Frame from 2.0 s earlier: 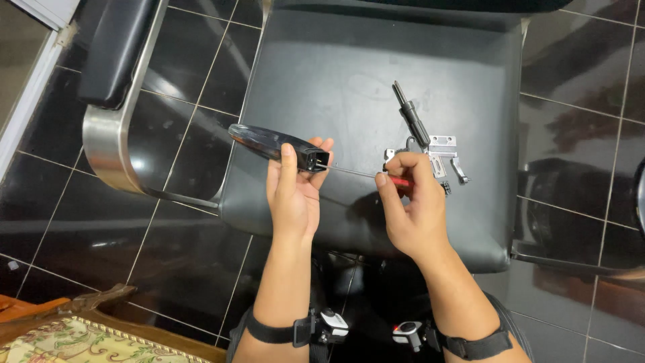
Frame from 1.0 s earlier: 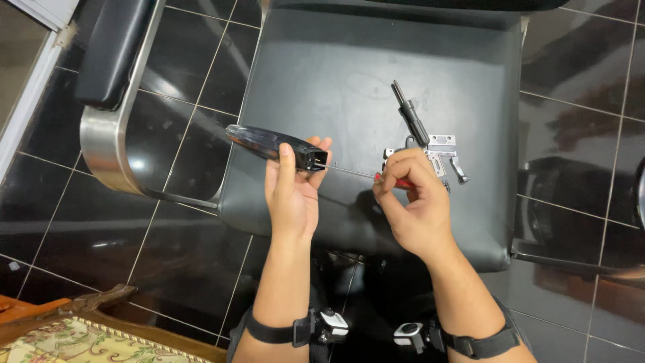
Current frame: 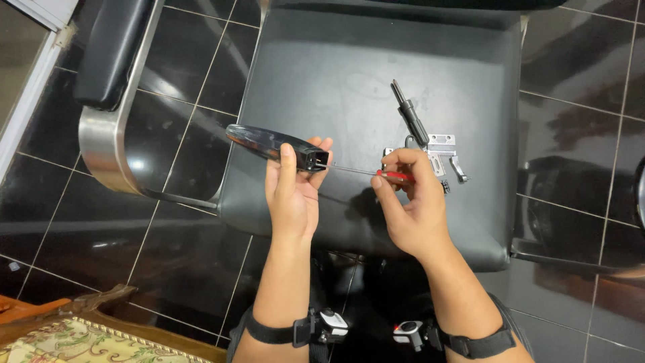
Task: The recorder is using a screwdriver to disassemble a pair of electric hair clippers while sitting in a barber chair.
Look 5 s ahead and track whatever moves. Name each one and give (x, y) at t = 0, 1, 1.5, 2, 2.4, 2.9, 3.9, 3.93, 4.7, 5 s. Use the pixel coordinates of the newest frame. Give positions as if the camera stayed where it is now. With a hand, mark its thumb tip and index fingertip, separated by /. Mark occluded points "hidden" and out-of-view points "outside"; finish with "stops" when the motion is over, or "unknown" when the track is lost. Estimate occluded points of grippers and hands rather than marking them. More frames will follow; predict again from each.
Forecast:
right hand: (376, 180)/(387, 160) (383, 175)/(387, 158) (380, 184)/(388, 163) (384, 170)/(382, 166) (379, 178)/(386, 159) (380, 180)/(383, 164) (383, 169)/(384, 166) (383, 169)/(384, 166) (378, 184)/(381, 170) (387, 185)/(388, 172)

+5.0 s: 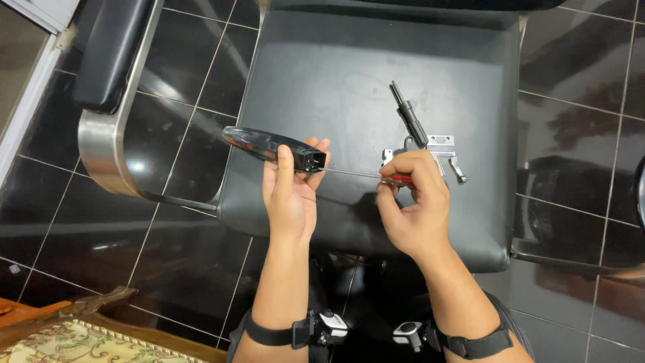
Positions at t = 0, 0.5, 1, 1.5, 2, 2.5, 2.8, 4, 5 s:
red-handled screwdriver: (378, 176) (376, 177) (374, 174) (370, 177) (372, 179) (372, 179) (370, 178) (363, 181) (372, 174)
left hand: (281, 148)/(294, 140) (281, 147)/(294, 139) (282, 147)/(294, 139) (280, 147)/(295, 140) (281, 148)/(294, 141) (283, 149)/(292, 138) (276, 150)/(289, 139) (267, 151)/(282, 139) (283, 148)/(290, 137)
right hand: (386, 184)/(387, 172) (379, 183)/(383, 171) (378, 180)/(383, 169) (374, 175)/(383, 172) (378, 177)/(383, 175) (378, 177)/(383, 172) (376, 176)/(378, 172) (360, 186)/(373, 176) (371, 180)/(379, 167)

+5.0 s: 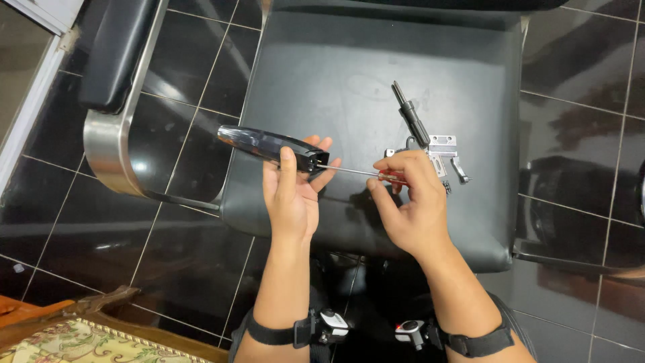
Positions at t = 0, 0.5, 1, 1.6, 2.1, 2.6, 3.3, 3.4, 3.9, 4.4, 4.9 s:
black hair clipper body: (266, 146) (265, 146) (264, 145) (268, 144) (300, 140) (279, 142) (273, 147) (275, 148) (282, 153) (293, 152) (296, 149)
red-handled screwdriver: (373, 174) (371, 176) (368, 177) (375, 175) (380, 174) (383, 174) (377, 173) (379, 172) (388, 162) (365, 173) (358, 162)
black clipper end cover: (315, 160) (314, 160) (314, 160) (320, 160) (329, 155) (329, 160) (318, 158) (320, 159) (329, 168) (335, 178) (340, 172)
left hand: (284, 148)/(291, 137) (283, 149)/(290, 138) (282, 150)/(289, 139) (291, 149)/(294, 138) (342, 155)/(318, 136) (314, 149)/(303, 138) (284, 148)/(298, 136) (288, 150)/(298, 136) (303, 165)/(305, 143) (291, 152)/(313, 143) (309, 154)/(317, 149)
right hand: (372, 180)/(380, 168) (373, 178)/(381, 171) (374, 178)/(379, 171) (380, 175)/(386, 171) (385, 173)/(391, 169) (390, 171)/(396, 171) (385, 171)/(389, 171) (387, 170)/(391, 171) (393, 164)/(399, 163) (364, 184)/(372, 174) (365, 190)/(362, 155)

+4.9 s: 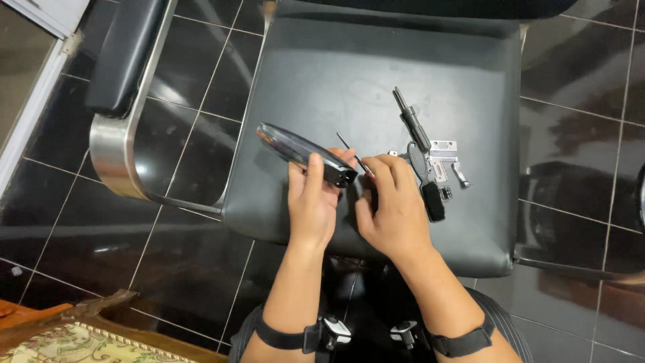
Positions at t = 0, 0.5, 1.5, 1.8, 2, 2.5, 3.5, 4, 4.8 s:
black hair clipper body: (299, 152) (309, 154) (313, 158) (316, 161) (315, 164) (295, 169) (296, 155) (292, 153) (285, 158)
black clipper end cover: (343, 175) (343, 185) (338, 190) (341, 191) (338, 191) (328, 209) (364, 177) (378, 173) (372, 168)
left hand: (313, 157)/(320, 152) (320, 157)/(333, 144) (315, 159)/(329, 154) (309, 158)/(334, 155) (302, 159)/(329, 157) (272, 157)/(299, 154) (283, 155)/(292, 136) (275, 154)/(287, 129) (261, 157)/(288, 136)
right hand: (367, 193)/(365, 158) (328, 195)/(344, 153) (326, 193)/(348, 158) (321, 193)/(343, 160) (321, 191)/(343, 160) (310, 212)/(334, 188) (348, 182)/(367, 151) (362, 178)/(382, 156) (369, 184)/(378, 151)

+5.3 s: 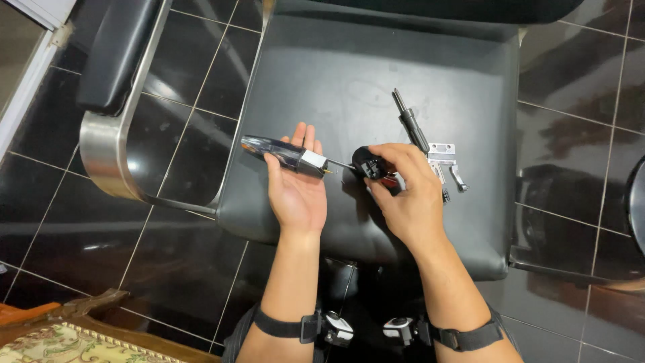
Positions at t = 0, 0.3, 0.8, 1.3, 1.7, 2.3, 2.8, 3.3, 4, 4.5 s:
black hair clipper body: (284, 155) (286, 155) (279, 162) (286, 161) (293, 158) (296, 157) (292, 149) (298, 152) (305, 156) (304, 161)
black clipper end cover: (371, 163) (373, 161) (392, 150) (387, 151) (391, 150) (392, 155) (418, 154) (488, 146) (468, 153) (470, 154)
left hand: (263, 154)/(290, 135) (263, 155)/(291, 135) (247, 155)/(282, 145) (257, 154)/(290, 145) (269, 153)/(298, 142) (290, 146)/(305, 138) (294, 149)/(296, 136) (298, 149)/(303, 141) (309, 153)/(310, 147) (323, 158)/(305, 146)
right hand: (368, 179)/(373, 148) (372, 176)/(383, 146) (393, 159)/(405, 143) (385, 161)/(401, 141) (392, 159)/(404, 138) (389, 159)/(408, 152) (406, 164)/(432, 140) (476, 156)/(503, 128) (461, 166)/(489, 137) (360, 176)/(368, 158)

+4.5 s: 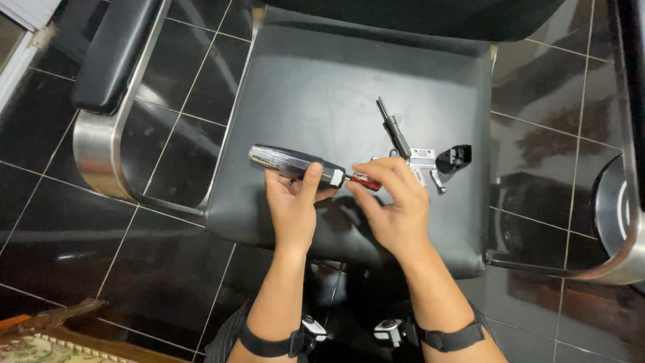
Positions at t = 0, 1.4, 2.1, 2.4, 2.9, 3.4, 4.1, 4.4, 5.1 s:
black hair clipper body: (296, 167) (287, 170) (333, 189) (352, 195) (355, 206) (336, 196) (338, 192) (333, 193) (335, 197)
small thin cleaning brush: (391, 183) (391, 183) (391, 183) (391, 183) (396, 181) (405, 180) (361, 222) (357, 268) (344, 257)
left hand: (316, 165)/(297, 152) (287, 160)/(293, 162) (347, 190)/(341, 178) (365, 197)/(363, 183) (369, 209)/(363, 192) (345, 195)/(339, 184) (354, 198)/(348, 185) (346, 199)/(341, 188) (349, 205)/(343, 190)
right hand: (352, 182)/(360, 165) (378, 172)/(386, 169) (397, 189)/(400, 178) (387, 196)/(387, 186) (391, 195)/(401, 189) (414, 183)/(417, 177) (376, 222)/(373, 212) (359, 265)/(356, 260) (353, 256)/(348, 251)

